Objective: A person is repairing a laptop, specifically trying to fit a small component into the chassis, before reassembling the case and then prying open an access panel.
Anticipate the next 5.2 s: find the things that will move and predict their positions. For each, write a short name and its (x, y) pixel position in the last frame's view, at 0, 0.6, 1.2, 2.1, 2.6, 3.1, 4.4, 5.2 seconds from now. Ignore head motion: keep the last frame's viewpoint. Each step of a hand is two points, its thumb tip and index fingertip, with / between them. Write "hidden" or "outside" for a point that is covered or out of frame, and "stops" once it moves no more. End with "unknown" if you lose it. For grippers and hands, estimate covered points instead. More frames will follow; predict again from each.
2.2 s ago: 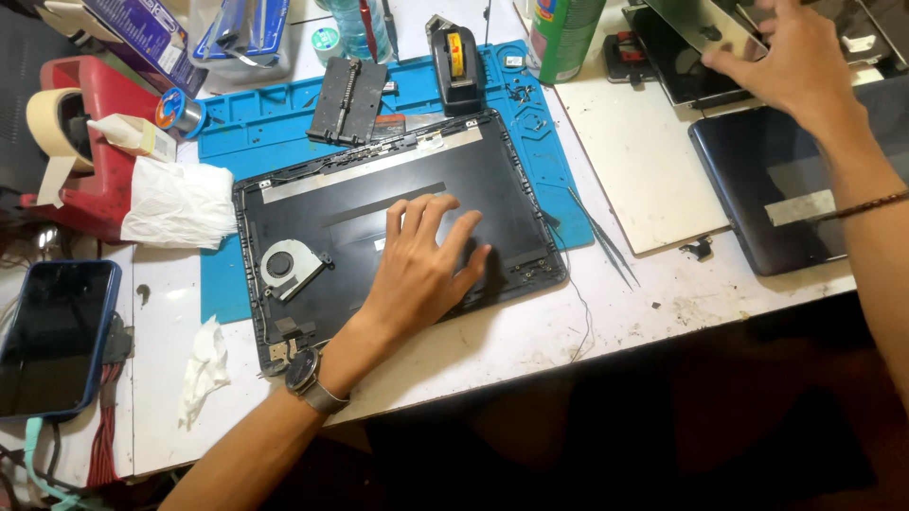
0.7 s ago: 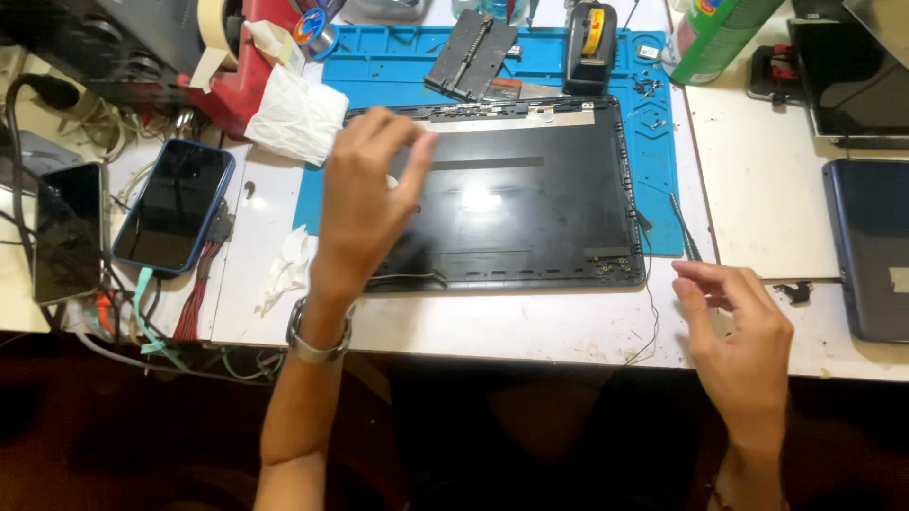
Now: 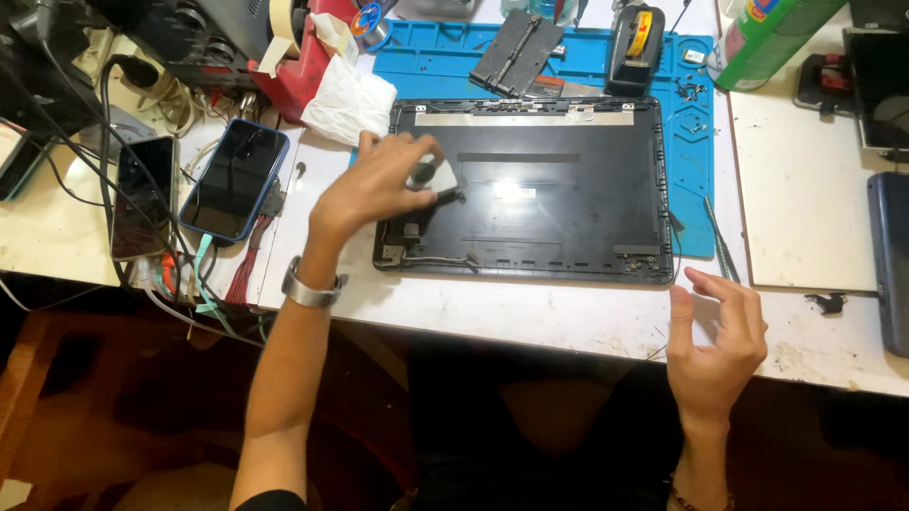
small silver cooling fan: (433, 177) (424, 42) stops
black laptop screen back cover: (523, 189) (523, 189) (523, 189) (523, 189) (523, 189) (523, 189) (719, 213) outside
left hand: (437, 198)/(439, 171) (398, 74)/(431, 34) (394, 190)/(392, 189) (358, 258)/(358, 249) (358, 256)/(357, 248) (367, 254)/(372, 238) (531, 285)/(542, 242) (847, 207)/(805, 164)
right hand: (679, 286)/(689, 275) (675, 287)/(684, 276) (669, 289)/(682, 281) (667, 288)/(680, 278) (666, 287)/(680, 277) (674, 281)/(681, 266) outside outside

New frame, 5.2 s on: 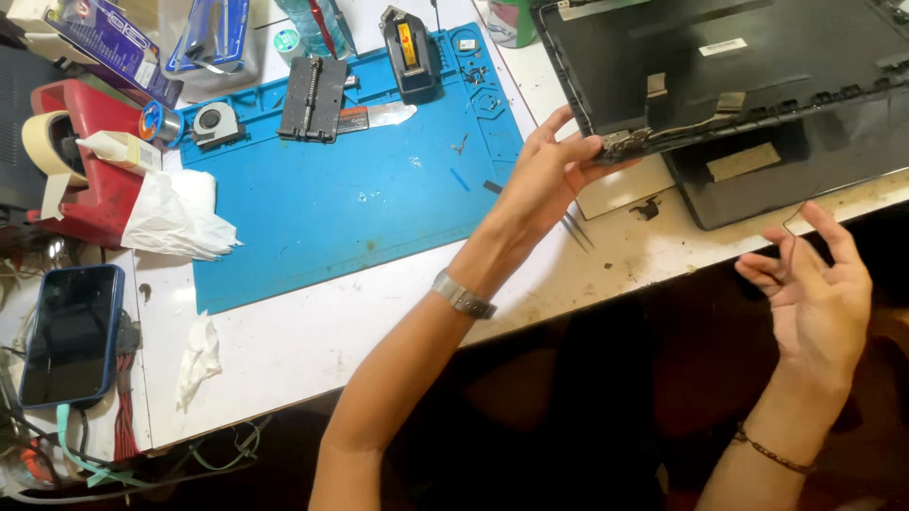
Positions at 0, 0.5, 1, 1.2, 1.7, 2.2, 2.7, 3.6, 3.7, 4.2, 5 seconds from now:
black laptop screen back cover: (731, 57) (736, 34) (720, 18) (721, 14) (720, 18) (625, 42) stops
dark blue ASUS laptop: (788, 163) (788, 163) (738, 139) (748, 131) (799, 203) (739, 317) (440, 216) (312, 244) (315, 244) (339, 230) (351, 234)
dark rectangular access panel: hidden hidden hidden hidden hidden hidden hidden (333, 212) (337, 217) (345, 199) (350, 201)
left hand: (596, 142)/(568, 112) (632, 119)/(599, 89) (623, 99)/(609, 74) (619, 90)/(600, 71) (591, 71)/(587, 64) (565, 96)/(569, 88) (346, 201)/(347, 181) (217, 214)/(245, 170) (219, 216)/(239, 178) (259, 160)/(256, 186) (299, 180)/(283, 183)
right hand: (790, 240)/(806, 211) (788, 217)/(782, 217) (733, 167)/(750, 167) (727, 174)/(794, 163) (881, 299)/(887, 253) (897, 423)/(855, 352) (591, 230)/(572, 171) (474, 266)/(423, 289) (472, 272)/(423, 290) (486, 238)/(426, 275) (506, 263)/(450, 243)

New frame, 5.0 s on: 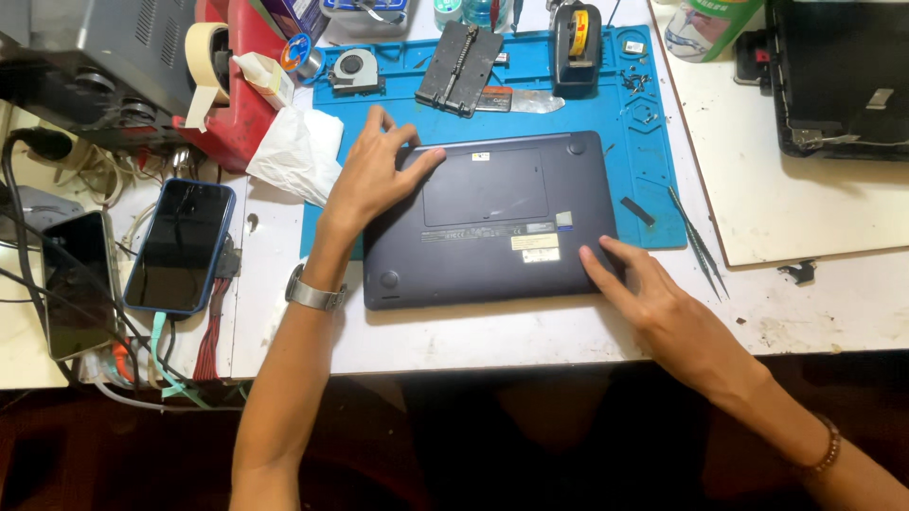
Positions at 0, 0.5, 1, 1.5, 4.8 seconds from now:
dark precision screwdriver: (615, 10) (615, 10) hidden hidden outside
left hand: (441, 152)/(418, 151) (439, 147)/(422, 150) (427, 143)/(413, 152) (434, 146)/(423, 150) (675, 193)/(692, 190)
right hand: (638, 293)/(585, 257) (627, 295)/(572, 257) (763, 419)/(687, 391) (626, 409)/(623, 405) outside

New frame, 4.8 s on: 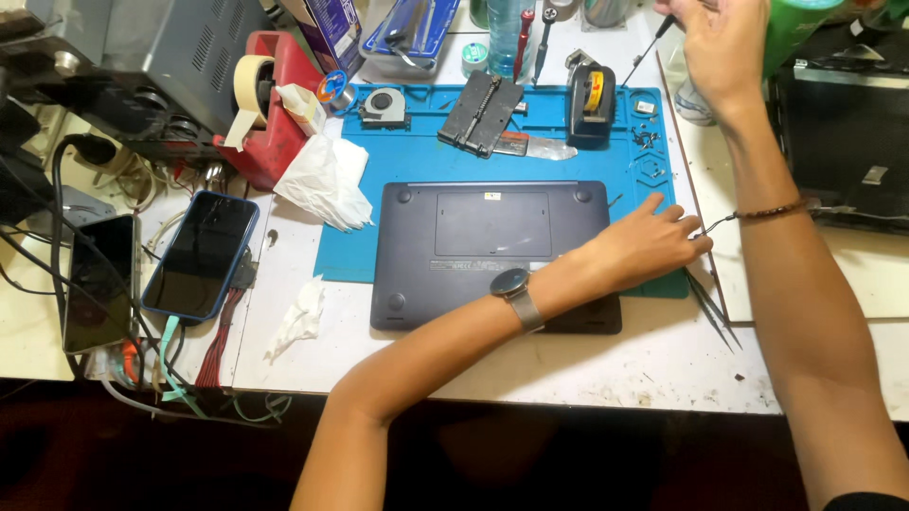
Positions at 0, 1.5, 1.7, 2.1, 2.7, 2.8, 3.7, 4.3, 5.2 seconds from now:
dark precision screwdriver: (658, 35) (605, 53) (611, 54) (655, 39) (648, 41) (646, 41) (556, 70) (469, 98) (481, 108)
left hand: (676, 243)/(693, 241) (553, 26)/(546, 31) (557, 25)/(557, 29) (478, 2)/(451, 12) (489, 32)/(471, 39) (487, 49)/(473, 54) (479, 77)/(480, 91) (470, 164)/(486, 146) (470, 187)/(478, 190)
right hand: outside (545, 77)/(556, 65) (556, 75)/(567, 67) (606, 22)/(623, 26) (609, 30)/(634, 56) (600, 29)/(616, 28) unknown

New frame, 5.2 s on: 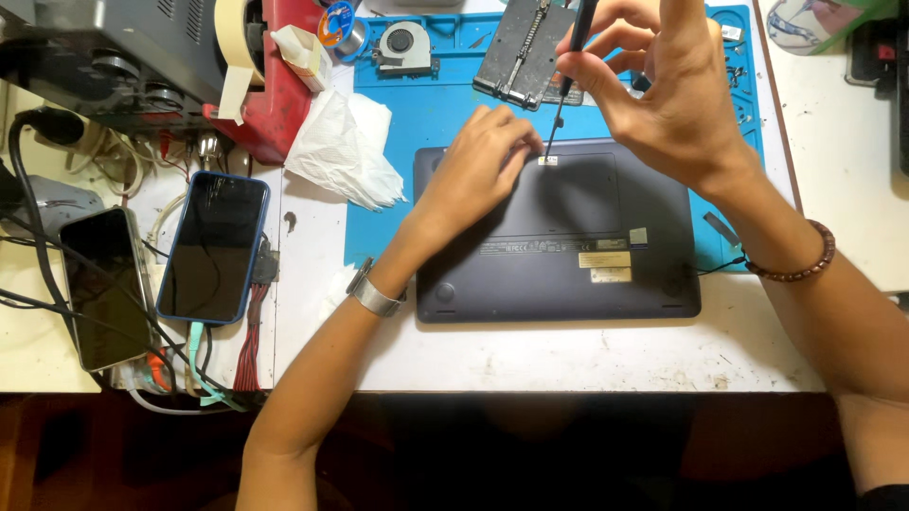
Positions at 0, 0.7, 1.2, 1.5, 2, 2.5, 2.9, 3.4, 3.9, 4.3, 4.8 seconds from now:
dark precision screwdriver: (574, 54) (587, 57) (593, 73) (593, 75) (636, 11) (566, 127) (563, 128) (560, 131) (558, 129) (557, 128) (560, 118)
right hand: (560, 62)/(602, 0) (585, 61)/outside (595, 50)/(603, 34) (581, 70)/(619, 30) (618, 33)/(610, 35) (550, 149)/(591, 148) (546, 154)/(589, 149) (550, 148)/(584, 154) (545, 144)/(577, 152) (539, 144)/(574, 151) (552, 144)/(583, 149)

